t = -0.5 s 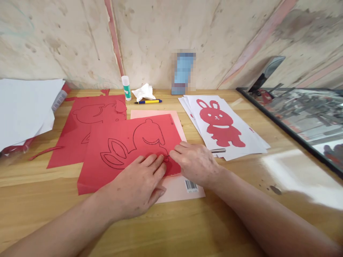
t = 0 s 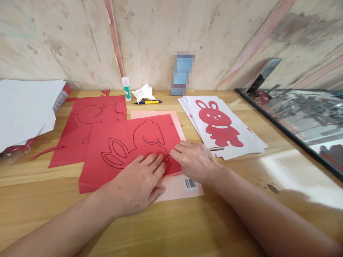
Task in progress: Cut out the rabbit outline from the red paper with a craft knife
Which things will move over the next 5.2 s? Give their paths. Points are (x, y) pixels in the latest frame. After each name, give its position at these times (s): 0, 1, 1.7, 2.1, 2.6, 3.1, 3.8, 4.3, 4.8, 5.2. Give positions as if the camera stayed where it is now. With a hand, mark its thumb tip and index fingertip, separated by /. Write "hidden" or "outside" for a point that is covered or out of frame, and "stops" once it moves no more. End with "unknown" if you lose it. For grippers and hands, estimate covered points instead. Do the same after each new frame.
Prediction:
silver craft knife: (195, 153) (190, 155) (189, 150) (189, 149) (188, 147) (188, 148) (189, 149) (191, 158) (190, 162) (190, 163)
right hand: (183, 156)/(177, 160) (179, 156)/(172, 160) (179, 153)/(173, 158) (179, 152)/(173, 158) (173, 152)/(170, 158) (174, 153)/(170, 158) (176, 154)/(171, 158) (179, 156)/(173, 158) (177, 160)/(171, 161) (178, 161)/(170, 160)

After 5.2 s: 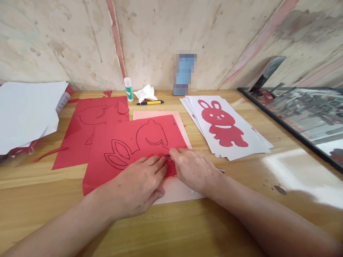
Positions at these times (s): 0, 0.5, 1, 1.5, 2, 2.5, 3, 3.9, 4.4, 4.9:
silver craft knife: (195, 163) (195, 164) (195, 164) (195, 164) (196, 164) (197, 164) (198, 165) (200, 162) (200, 159) (198, 152)

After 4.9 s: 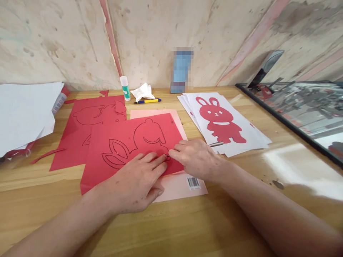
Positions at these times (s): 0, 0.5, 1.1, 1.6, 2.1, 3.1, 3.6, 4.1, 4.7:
silver craft knife: (195, 150) (194, 147) (194, 146) (193, 147) (196, 149) (195, 183) (195, 184) (194, 184) (196, 188)
right hand: (182, 155)/(175, 158) (182, 153)/(175, 157) (183, 152)/(177, 157) (185, 152)/(178, 157) (188, 154)/(179, 157) (179, 163)/(177, 165) stops

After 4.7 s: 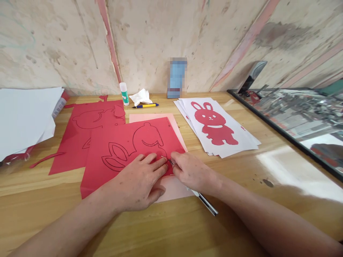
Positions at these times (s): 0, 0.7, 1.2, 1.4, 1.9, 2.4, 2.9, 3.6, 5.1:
silver craft knife: (193, 188) (196, 187) (191, 153) (191, 149) (190, 149) (190, 149) (188, 146) (188, 145) (192, 160)
left hand: (164, 186)/(169, 170) (165, 187)/(170, 170) (163, 187)/(171, 174) (162, 187)/(171, 174) (162, 187)/(171, 175) (162, 187)/(171, 174) (162, 187)/(170, 176) (161, 189)/(171, 174) (159, 187)/(166, 180)
right hand: (175, 165)/(172, 166) (177, 166)/(175, 168) (186, 156)/(176, 159) (184, 156)/(178, 162) (180, 155)/(176, 161) (180, 156)/(176, 162) (175, 155)/(175, 161) (177, 152)/(176, 160) (180, 165)/(172, 165)

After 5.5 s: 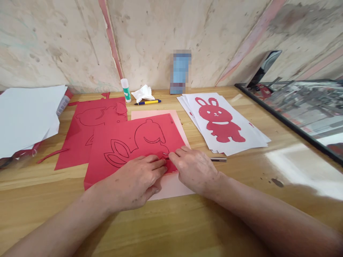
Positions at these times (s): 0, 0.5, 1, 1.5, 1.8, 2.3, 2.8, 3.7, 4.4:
silver craft knife: (196, 158) (198, 156) (196, 156) (193, 158) (193, 160) (193, 161) (197, 164) (190, 148) (183, 144)
left hand: (160, 184)/(167, 177) (160, 185)/(171, 174) (152, 187)/(168, 175) (153, 187)/(165, 178) (153, 187)/(164, 178) (154, 187)/(168, 175) (154, 187)/(168, 175) (161, 200)/(167, 178) (172, 200)/(167, 173)
right hand: (182, 162)/(173, 162) (182, 160)/(175, 161) (186, 159)/(176, 158) (179, 159)/(173, 160) (179, 159)/(173, 161) (177, 161)/(172, 162) (179, 163)/(173, 164) (182, 155)/(172, 157) (175, 153)/(168, 156)

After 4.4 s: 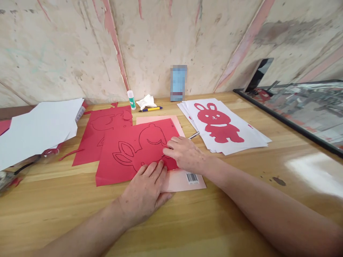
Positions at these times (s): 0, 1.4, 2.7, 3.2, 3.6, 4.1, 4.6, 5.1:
silver craft knife: (181, 144) (180, 142) (181, 143) (184, 144) (191, 157) (192, 159) (183, 152) (180, 151)
left hand: (171, 193)/(167, 170) (170, 192)/(167, 168) (169, 193)/(167, 168) (170, 192)/(168, 168) (170, 193)/(168, 168) (170, 193)/(167, 169) (164, 193)/(162, 173) (167, 193)/(162, 171)
right hand: (175, 152)/(169, 155) (171, 151)/(169, 156) (173, 150)/(170, 155) (176, 152)/(170, 156) (174, 159)/(171, 160) (178, 160)/(172, 160) (175, 156)/(168, 160) (172, 157)/(168, 162)

